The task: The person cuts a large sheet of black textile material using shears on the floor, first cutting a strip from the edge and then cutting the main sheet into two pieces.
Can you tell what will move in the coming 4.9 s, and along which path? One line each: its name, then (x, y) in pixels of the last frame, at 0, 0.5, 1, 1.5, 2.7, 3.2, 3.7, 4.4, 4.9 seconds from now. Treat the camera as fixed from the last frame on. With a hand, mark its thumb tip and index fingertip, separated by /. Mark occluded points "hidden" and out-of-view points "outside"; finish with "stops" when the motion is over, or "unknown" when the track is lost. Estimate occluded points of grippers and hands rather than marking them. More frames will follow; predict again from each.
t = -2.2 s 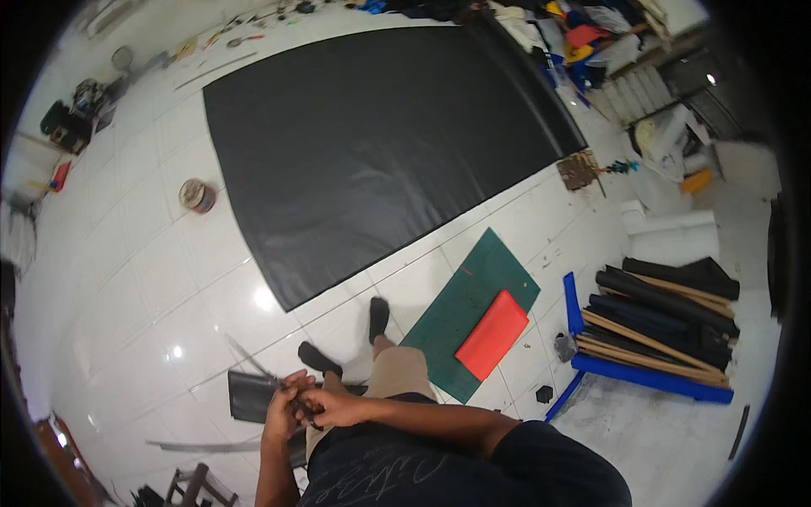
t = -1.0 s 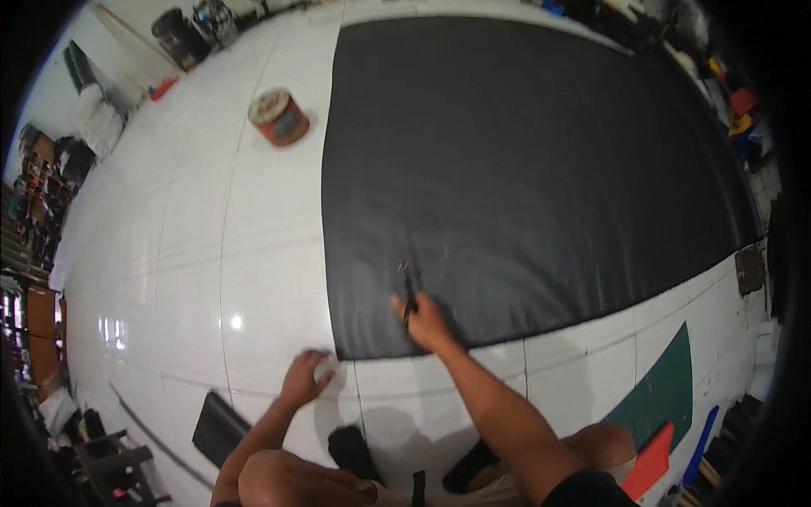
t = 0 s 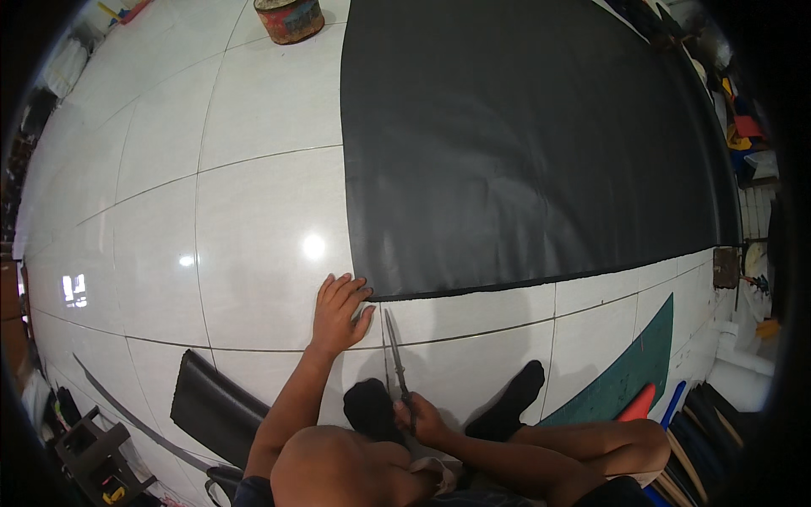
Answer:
large black-handled shears: (398, 365) (392, 349) (389, 336) (385, 320) (377, 289) (379, 289) (374, 260) (369, 197) (361, 172)
left hand: (368, 307)/(368, 294) (374, 304)/(373, 293) (373, 303)/(372, 296) (372, 306)/(373, 298) (372, 313)/(371, 291) (375, 322)/(377, 291) (376, 323)/(375, 290) (386, 323)/(382, 296) (384, 326)/(381, 299)
right hand: (395, 403)/(400, 409) (385, 379)/(391, 390) (377, 368)/(384, 381) (374, 353)/(381, 367) (368, 316)/(368, 335) (368, 315)/(375, 336) (361, 283)/(366, 307) (355, 212)/(360, 245) (350, 186)/(355, 215)

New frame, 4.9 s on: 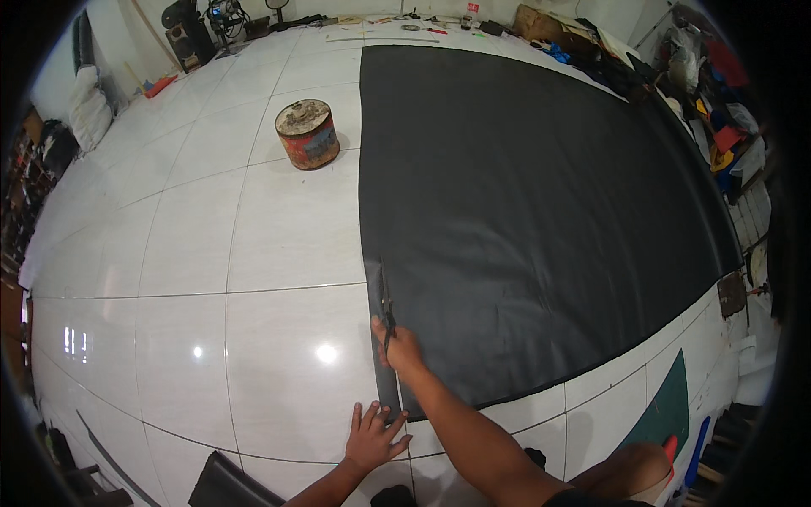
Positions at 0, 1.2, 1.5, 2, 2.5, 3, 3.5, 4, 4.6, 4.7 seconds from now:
large black-handled shears: (385, 304) (379, 212) (378, 211) (379, 209) (382, 215) (376, 184) (372, 149) (372, 124) stops
left hand: (409, 438)/(406, 416) (411, 443)/(408, 419) (406, 441)/(401, 415) (367, 256)/(364, 235) (371, 269)/(366, 253) (369, 278)/(363, 260) (371, 280)/(364, 264) (372, 283)/(365, 265) (382, 182)/(375, 165) (387, 186)/(376, 169)
right hand: (375, 319)/(381, 343) (366, 214)/(368, 237) (365, 216)/(369, 238) (366, 221)/(367, 243) (369, 228)/(372, 248) (364, 196)/(369, 214) (362, 157)/(367, 176) (362, 128)/(365, 147) stops

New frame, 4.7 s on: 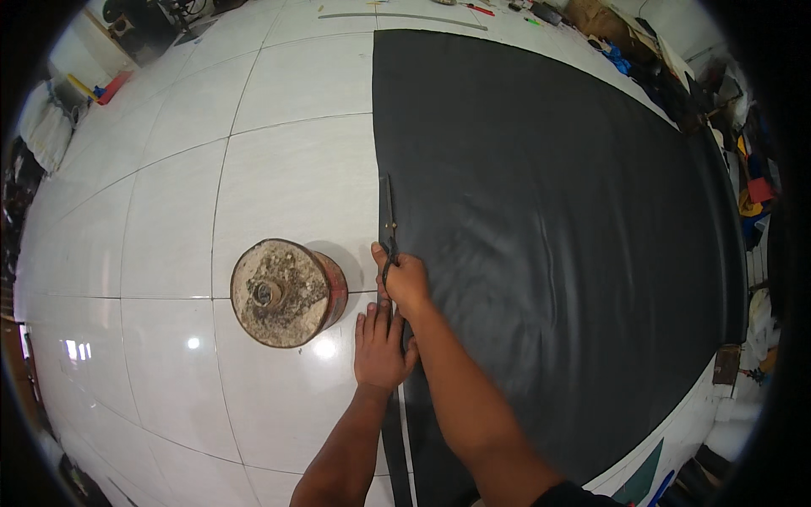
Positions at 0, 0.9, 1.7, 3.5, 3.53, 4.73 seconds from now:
large black-handled shears: (390, 227) (387, 169) (381, 98) (376, 46) (373, 43) (565, 448)
narrow black textile strip: (384, 298) (384, 298) (384, 298) (384, 298) (384, 298) (373, 320)
left hand: (415, 342)/(399, 311) (418, 352)/(407, 323) (421, 357)/(409, 330) (430, 357)/(416, 330) (429, 357)/(415, 330) (395, 332)/(383, 302)
right hand: (376, 244)/(384, 274) (372, 179)/(378, 209) (369, 101)/(376, 125) (369, 48)/(374, 63) (367, 49)/(373, 64) (549, 465)/(557, 462)

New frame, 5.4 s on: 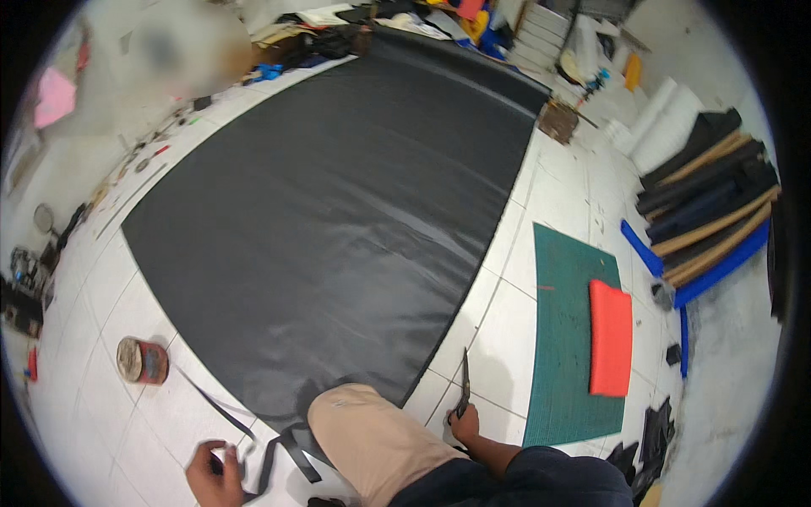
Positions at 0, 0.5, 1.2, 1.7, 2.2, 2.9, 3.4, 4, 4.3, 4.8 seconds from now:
large black textile sheet: (348, 215) (348, 215) (348, 215) (348, 215) (348, 215) (348, 215) (348, 215) (348, 215) (348, 215) (199, 262)
narrow black textile strip: (247, 437) (288, 482) hidden hidden hidden hidden hidden hidden hidden hidden
left hand: (235, 448)/(231, 446) outside/(323, 494) unknown
right hand: (451, 411)/(465, 409) (430, 409)/(439, 395) unknown

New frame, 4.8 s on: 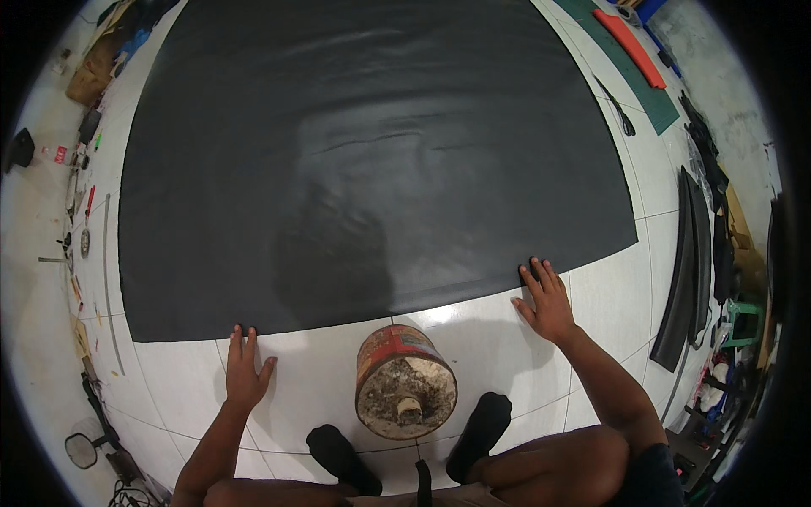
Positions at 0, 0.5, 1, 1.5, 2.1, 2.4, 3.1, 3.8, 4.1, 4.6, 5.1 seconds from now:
large black textile sheet: (361, 127) (362, 127) (375, 70) (349, 54) (375, 58) (391, 72) (401, 86) (352, 60) stops
rusty red tin can: (405, 383) (405, 383) (405, 383) (405, 383) (405, 383) (405, 383) (405, 383) (399, 384) (422, 343) (396, 281) (402, 283)
left hand: (270, 359)/(250, 330) (271, 366)/(251, 337) (272, 361)/(250, 330) (274, 360)/(252, 327) (269, 354)/(248, 325) (271, 351)/(250, 321) (272, 350)/(252, 322) (275, 361)/(253, 328) (275, 359)/(255, 328) (270, 370)/(248, 334) outside
right hand: (517, 300)/(526, 267) (517, 305)/(525, 275) (512, 299)/(521, 270) (504, 296)/(512, 268) (500, 287)/(509, 261) (502, 288)/(512, 266) (517, 286)/(524, 263) (405, 415)/(403, 393) (412, 361)/(435, 340) (386, 300)/(403, 283) outside/(548, 499)

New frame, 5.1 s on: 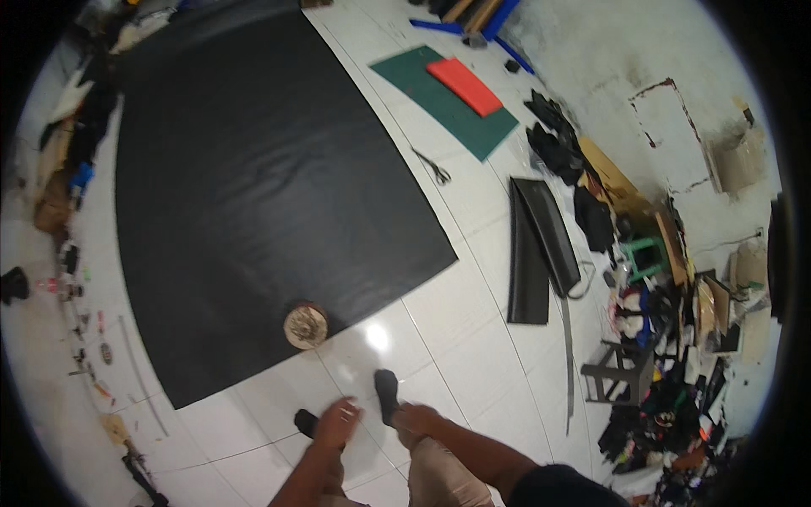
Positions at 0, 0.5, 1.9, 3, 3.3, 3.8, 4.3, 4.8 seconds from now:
large black-handled shears: (432, 166) (432, 166) (432, 166) (432, 162) (431, 164) (509, 164) hidden hidden
left hand: (356, 413)/(354, 402) (520, 450)/(501, 431) (546, 238)/(528, 244) (564, 272)/(567, 291) (558, 275)/(557, 290) (524, 248)/(522, 261) (440, 134)/(431, 149) (394, 6)/(389, 17)
right hand: (396, 415)/(398, 404) (516, 460)/(513, 462) (573, 214)/(572, 218) (440, 183)/(442, 173) (436, 189)/(438, 183) (518, 181)/(523, 187) (536, 95)/(536, 104) (507, 62)/(501, 65)

